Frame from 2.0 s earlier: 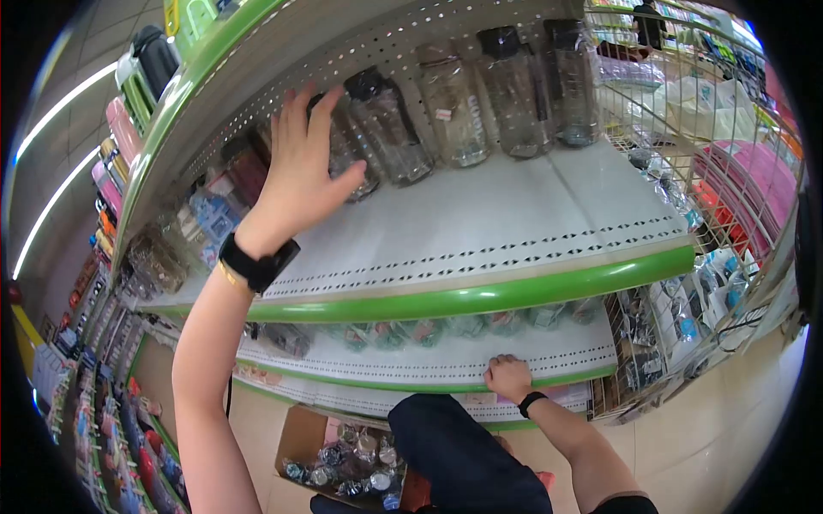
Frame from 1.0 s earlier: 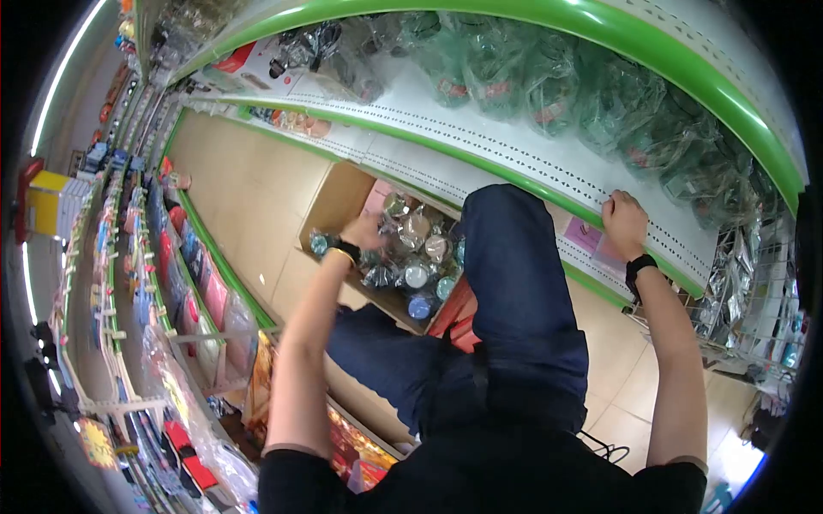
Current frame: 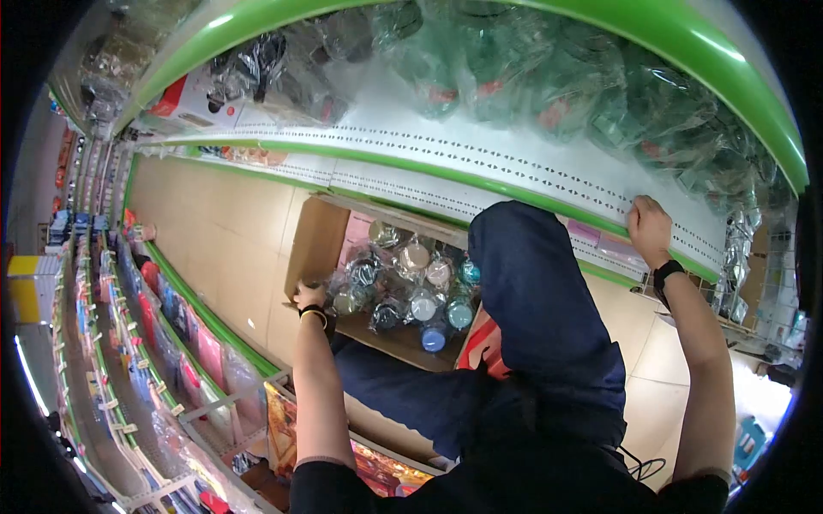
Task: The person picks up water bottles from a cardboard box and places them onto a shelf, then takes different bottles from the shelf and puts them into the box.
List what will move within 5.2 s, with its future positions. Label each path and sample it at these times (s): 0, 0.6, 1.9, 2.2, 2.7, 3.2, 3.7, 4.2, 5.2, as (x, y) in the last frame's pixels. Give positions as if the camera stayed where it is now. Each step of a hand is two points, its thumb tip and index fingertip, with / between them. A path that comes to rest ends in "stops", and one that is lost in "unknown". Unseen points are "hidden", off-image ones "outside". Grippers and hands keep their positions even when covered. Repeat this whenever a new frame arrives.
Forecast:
clear bottle with dark green lid and strap: (318, 292) (301, 273) hidden hidden hidden hidden hidden hidden hidden
large grey bottle with black lid: (364, 271) (364, 271) (364, 271) (364, 271) (364, 271) (364, 271) (362, 258) (293, 236) hidden
left hand: (327, 282)/(297, 278) (297, 270)/(271, 254) unknown

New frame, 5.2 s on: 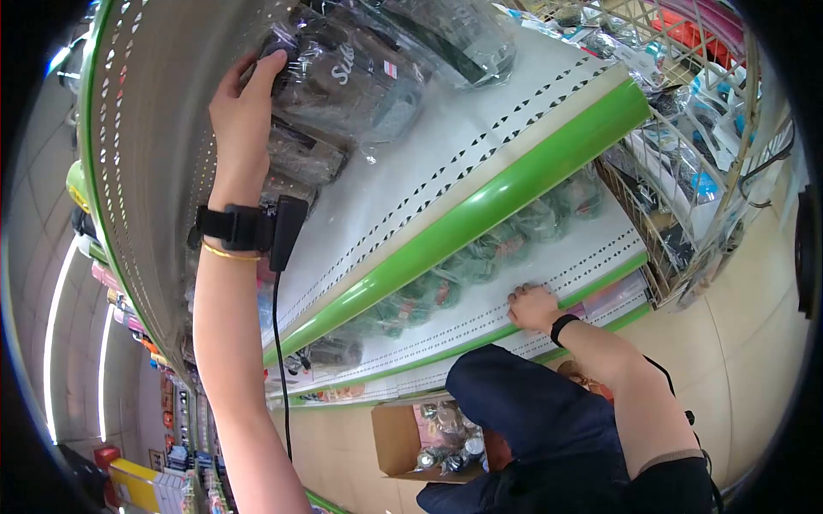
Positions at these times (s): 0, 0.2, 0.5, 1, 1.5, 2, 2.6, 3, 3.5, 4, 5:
large grey bottle with black lid: (347, 84) (363, 86) (364, 87) (376, 83) stops
clear bottle with olive lid and strap: (427, 459) (427, 459) (427, 459) (427, 459) (427, 459) (425, 454) (294, 420) (208, 329) (299, 173) (316, 145) (307, 148)
left hand: (274, 53)/(265, 55) (302, 43)/(293, 44) (297, 66)/(265, 63) (374, 429)/(382, 428) (429, 458)/(414, 440) (425, 455)/(408, 450) (275, 438)/(255, 426) (147, 374)/(146, 357) (237, 142)/(228, 142) (261, 100)/(255, 105) (364, 435)/(371, 419)

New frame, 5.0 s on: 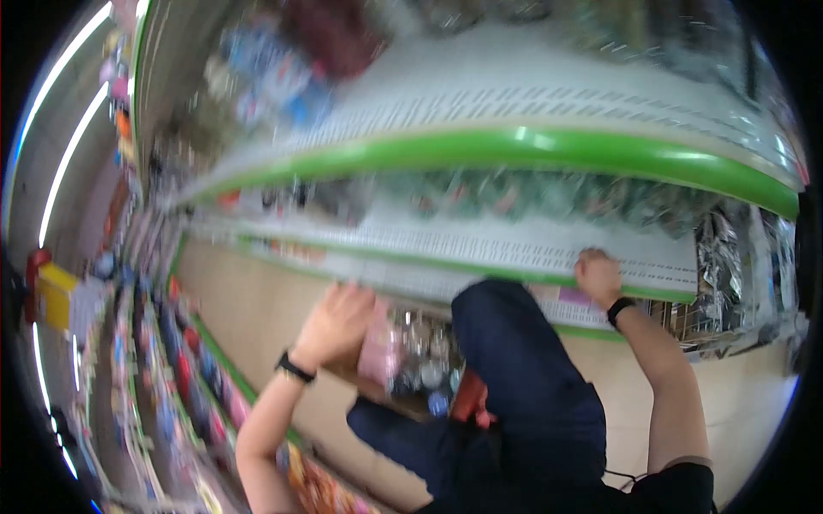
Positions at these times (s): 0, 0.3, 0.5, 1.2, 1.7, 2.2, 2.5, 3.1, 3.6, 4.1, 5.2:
beige COOL bottle: (419, 333) (419, 333) (419, 333) (422, 331) (356, 323) (279, 4) outside outside outside (372, 1) outside
left hand: (355, 324)/(378, 308) (355, 340)/(355, 311) (401, 340)/(388, 313) (427, 347)/(413, 326) (349, 350)/(323, 318) (202, 50)/outside outside outside outside outside (400, 28)/(365, 8)

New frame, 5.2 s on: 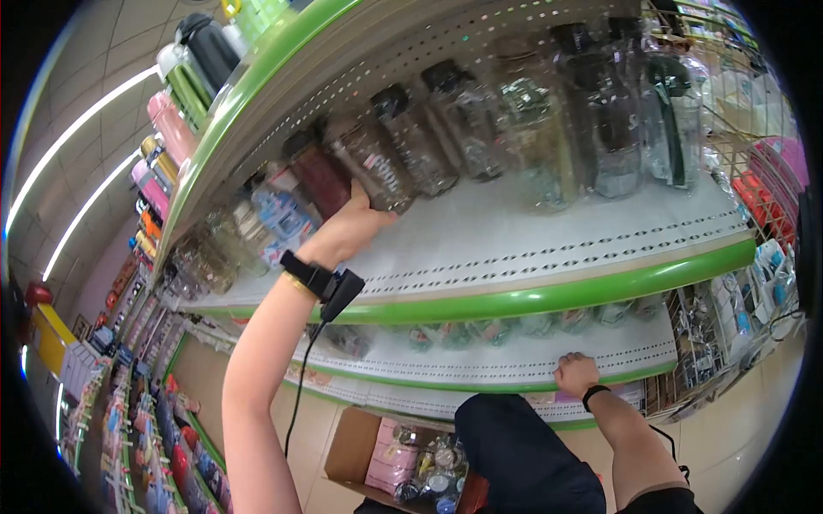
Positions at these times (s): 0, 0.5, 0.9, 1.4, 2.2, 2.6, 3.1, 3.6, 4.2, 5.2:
purple-grey bottle with black lid: (408, 491) (408, 491) (408, 491) (417, 488) (416, 484) (398, 481) (393, 476) (329, 391) (456, 158) hidden
left hand: (394, 212)/(367, 186) (362, 459)/(352, 437) (421, 496)/(400, 474) (424, 490)/(419, 479) (424, 496)/(421, 485) (422, 497)/(399, 477) (399, 479)/(381, 459) (258, 384)/(247, 329) (440, 108)/(417, 102) (372, 440)/(359, 435)

